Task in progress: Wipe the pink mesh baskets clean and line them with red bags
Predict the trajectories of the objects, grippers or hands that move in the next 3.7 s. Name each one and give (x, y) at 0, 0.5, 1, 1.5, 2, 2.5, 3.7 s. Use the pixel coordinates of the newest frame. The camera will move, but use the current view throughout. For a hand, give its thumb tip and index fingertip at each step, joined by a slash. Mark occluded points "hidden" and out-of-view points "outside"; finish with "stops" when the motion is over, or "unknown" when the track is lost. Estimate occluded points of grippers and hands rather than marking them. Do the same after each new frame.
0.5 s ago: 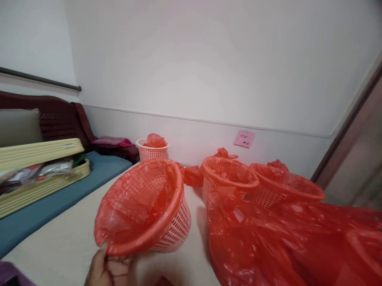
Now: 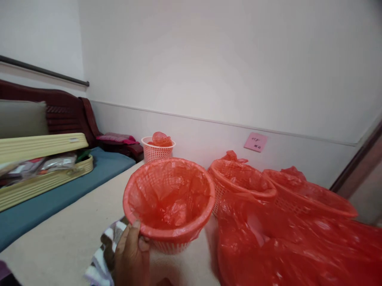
pink mesh basket lined with a red bag: (169, 203) (178, 201) (174, 206) (179, 206) (178, 206) (178, 206) (154, 200)
left hand: (144, 233)/(145, 225) (147, 222)/(152, 222) (137, 216)/(138, 229) (151, 206)/(153, 215) (139, 226)/(140, 237) (122, 270)/(129, 251) (140, 231)/(144, 219)

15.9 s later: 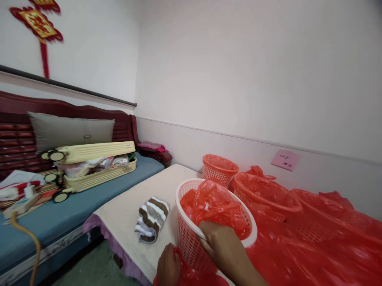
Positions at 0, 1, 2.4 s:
left hand: (173, 252)/(177, 254) (175, 260)/(179, 251) (176, 258)/(179, 250)

